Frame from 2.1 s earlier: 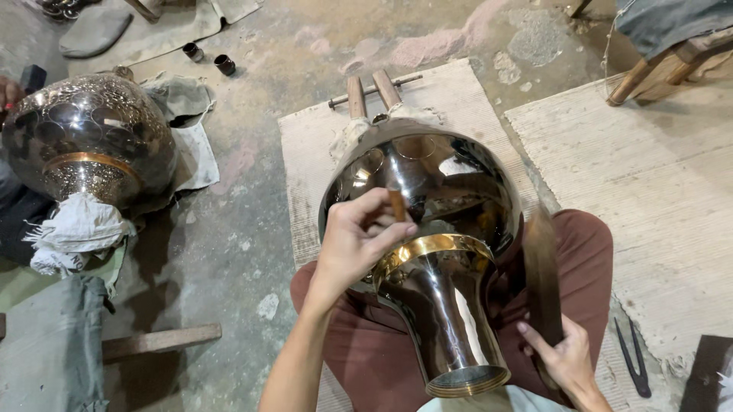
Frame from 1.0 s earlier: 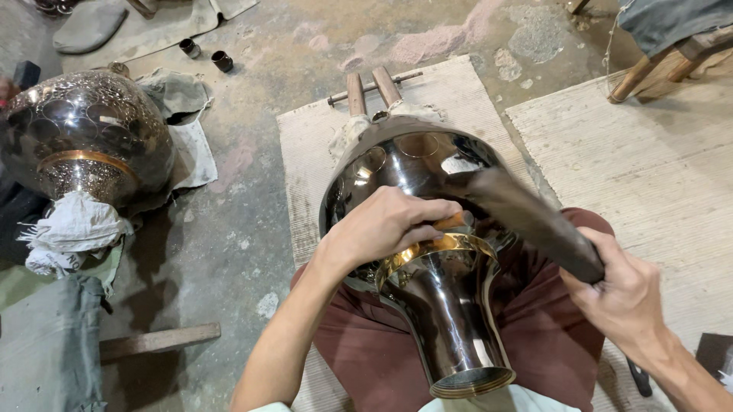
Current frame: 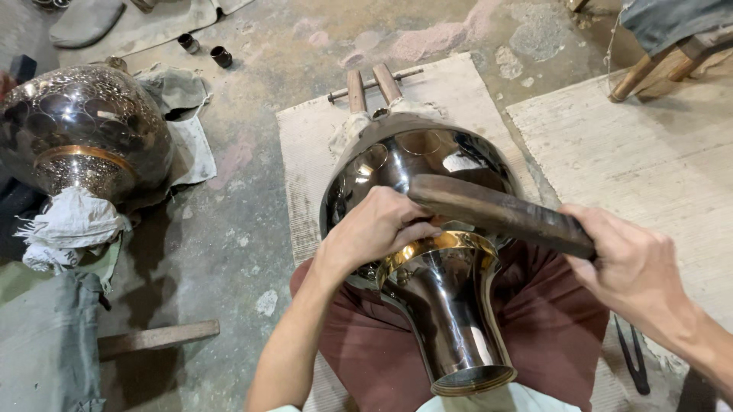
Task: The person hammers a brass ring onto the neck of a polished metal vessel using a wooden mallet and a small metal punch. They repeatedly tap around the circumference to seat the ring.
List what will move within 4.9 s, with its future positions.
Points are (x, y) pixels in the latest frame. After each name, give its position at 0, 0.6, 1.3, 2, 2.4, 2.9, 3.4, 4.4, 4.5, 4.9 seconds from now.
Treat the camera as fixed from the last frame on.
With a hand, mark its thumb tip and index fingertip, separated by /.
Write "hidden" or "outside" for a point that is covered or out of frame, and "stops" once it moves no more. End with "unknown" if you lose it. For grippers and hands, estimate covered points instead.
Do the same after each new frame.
wooden mallet stick: (510, 216) (489, 202) (434, 197) (431, 187) (481, 194) (504, 235) (530, 229) (582, 221) (530, 222) (533, 204)
small orange metal punch: (419, 221) (412, 222) (386, 236) (390, 234) (425, 226) (446, 236) (465, 219) (470, 221) (462, 222) (450, 215)
left hand: (440, 233)/(442, 213) (425, 226)/(423, 211) (406, 226)/(391, 219) (416, 227)/(410, 220) (438, 232)/(436, 214) (445, 247)/(449, 232) (461, 232)/(485, 205) (457, 231)/(475, 207) (455, 232)/(468, 212) (447, 230)/(447, 208)
right hand: (565, 237)/(565, 213) (575, 219)/(555, 183) (529, 204)/(527, 169) (524, 193)/(523, 167) (562, 214)/(553, 188) (553, 247)/(554, 227) (559, 282)/(568, 250) (582, 257)/(594, 233) (587, 254)/(596, 229) (584, 242)/(572, 208)

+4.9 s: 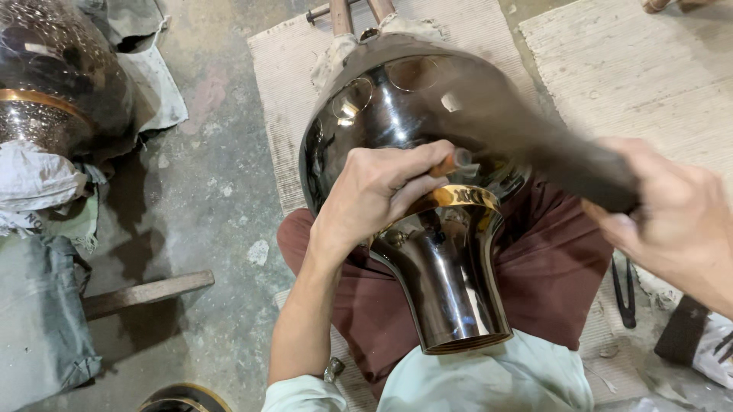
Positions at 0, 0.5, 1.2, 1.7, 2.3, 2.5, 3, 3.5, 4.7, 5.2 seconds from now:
wooden mallet stick: (544, 147) (518, 137) (462, 160) (472, 144) (509, 159) (577, 157) (528, 182) (543, 173) (562, 138) (522, 125)
small orange metal punch: (446, 165) (388, 180) (401, 180) (410, 180) (442, 173) (466, 172) (470, 185) (479, 165) (467, 161) (405, 174)
left hand: (441, 183)/(442, 157) (418, 172)/(396, 165) (407, 181)/(394, 171) (430, 181)/(426, 167) (452, 184)/(458, 159) (458, 188)/(471, 162) (464, 191)/(485, 173) (467, 179)/(502, 146) (453, 178)/(463, 151) (431, 171)/(411, 166)
right hand: (600, 192)/(591, 153) (603, 164)/(596, 133) (581, 153)/(559, 104) (580, 151)/(568, 112) (588, 206)/(591, 162) (573, 210)/(580, 181) (559, 224)/(579, 197) (551, 232)/(567, 203) (613, 194)/(609, 156) (601, 176)/(596, 134)

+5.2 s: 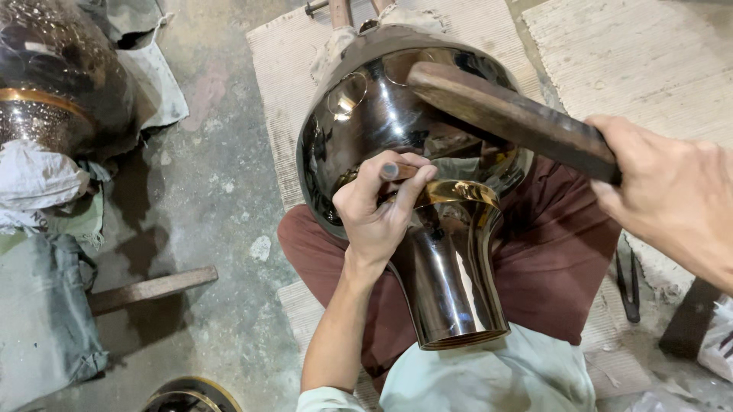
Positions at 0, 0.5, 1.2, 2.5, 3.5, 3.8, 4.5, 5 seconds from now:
wooden mallet stick: (521, 120) (450, 154) (470, 129) (590, 181) (628, 190) (598, 216) (665, 138) (542, 152)
small orange metal punch: (400, 172) hidden hidden (484, 178) (490, 171) (499, 180) (491, 160) (461, 158)
left hand: (426, 169)/(406, 164) (416, 179)/(406, 168) (437, 171)/(425, 157) (462, 188)/(492, 169) (469, 162)/(512, 156) (473, 167)/(506, 167) (473, 174)/(500, 142) (456, 174)/(463, 143)
right hand: (601, 172)/(597, 128) (601, 155)/(567, 100) (591, 143)/(564, 97) (573, 215)/(589, 180) (563, 225)/(592, 212) (570, 225)/(601, 204) (596, 207)/(611, 170) (609, 186)/(610, 146)

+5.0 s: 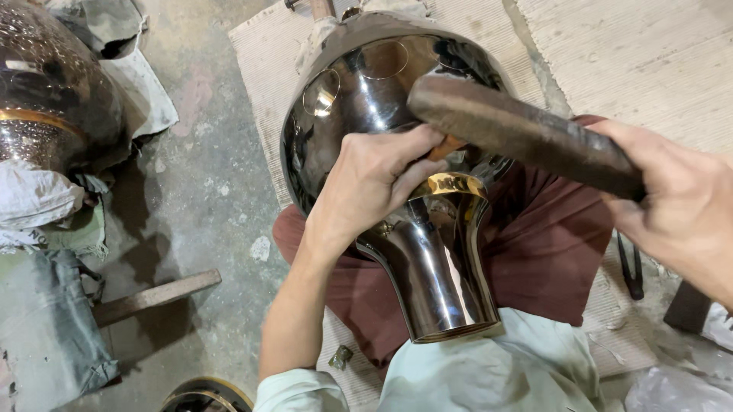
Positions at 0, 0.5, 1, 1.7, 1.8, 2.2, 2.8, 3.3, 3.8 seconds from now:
wooden mallet stick: (529, 135) (531, 109) (450, 128) (516, 94) (494, 132) (598, 108) (554, 146) (537, 259) (548, 268)
small orange metal punch: (444, 148) (395, 158) (411, 154) (435, 148) (432, 157) (469, 158) (464, 148) (379, 295) (462, 277)
left hand: (441, 165)/(445, 133) (419, 156)/(397, 148) (408, 166)/(397, 156) (439, 166)/(433, 150) (445, 164)/(436, 149) (452, 173)/(471, 146) (440, 156)/(455, 137) (391, 281)/(393, 278) (462, 289)/(468, 269)
right hand: (603, 166)/(602, 124) (615, 137)/(598, 103) (625, 149)/(582, 81) (589, 137)/(576, 98) (601, 155)/(579, 117) (562, 173)/(570, 148) (541, 203)/(561, 173) (500, 265)/(511, 223) (499, 277)/(432, 276)

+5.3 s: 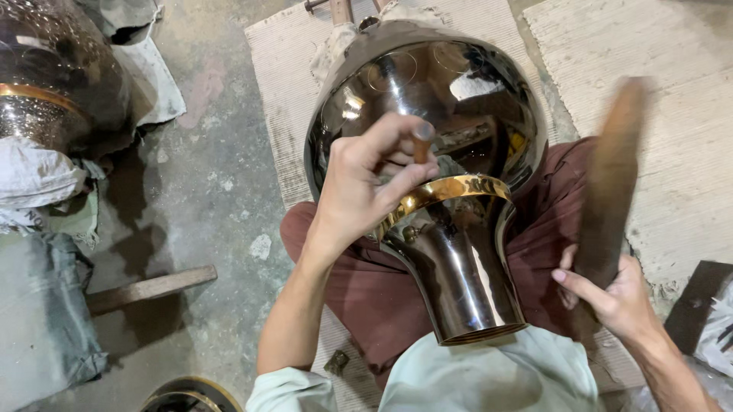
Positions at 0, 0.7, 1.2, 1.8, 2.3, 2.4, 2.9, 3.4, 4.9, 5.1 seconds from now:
wooden mallet stick: (607, 200) (544, 184) (560, 174) (535, 156) (533, 128) (524, 125) (439, 171) (411, 173) (519, 134) (501, 158)
small orange metal punch: (421, 147) (454, 164) (461, 174) (422, 169) (370, 193) (369, 192) hidden hidden (442, 169) (436, 177)
left hand: (433, 161)/(430, 130) (444, 183)/(467, 139) (450, 191)/(473, 158) (428, 182)/(421, 152) (399, 178)/(366, 178) (399, 182)/(368, 180) (389, 191)/(368, 191) (394, 189)/(375, 185) (441, 186)/(448, 158) (435, 195)/(437, 176)
right hand: (553, 272)/(559, 263) (584, 239)/(595, 208) (605, 221)/(624, 193) (615, 187)/(615, 146) (626, 148)/(615, 116) (627, 137)/(619, 111) (587, 154)/(567, 121) (537, 119)/(525, 99) (558, 165)/(559, 145) (554, 176)/(557, 155)

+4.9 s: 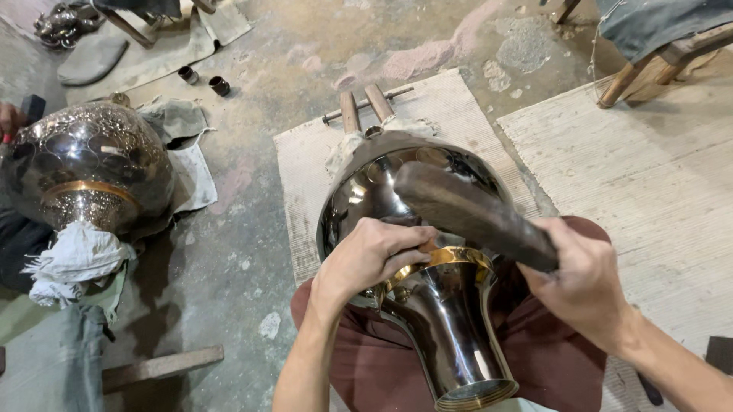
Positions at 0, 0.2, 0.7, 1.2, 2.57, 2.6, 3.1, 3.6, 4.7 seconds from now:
wooden mallet stick: (481, 217) (472, 236) (510, 233) (582, 228) (522, 207) (498, 224) (485, 217) (479, 201) (455, 214)
small orange metal punch: (426, 246) (423, 253) (440, 237) (451, 244) (434, 236) (431, 241) (408, 240) (373, 252) (376, 264)
left hand: (425, 260)/(430, 237) (423, 268)/(424, 253) (438, 251)/(452, 222) (440, 254)/(464, 230) (427, 250)/(432, 231) (428, 249)/(431, 233) (421, 245)/(416, 233) (394, 242)/(374, 240) (401, 247)/(392, 238)
right hand: (522, 242)/(520, 227) (522, 252)/(520, 234) (540, 284)/(548, 262) (551, 274)/(563, 270) (563, 245)/(559, 216) (561, 244)/(557, 214) (570, 238)/(555, 212) (556, 222)/(553, 181) (494, 189)/(490, 179)

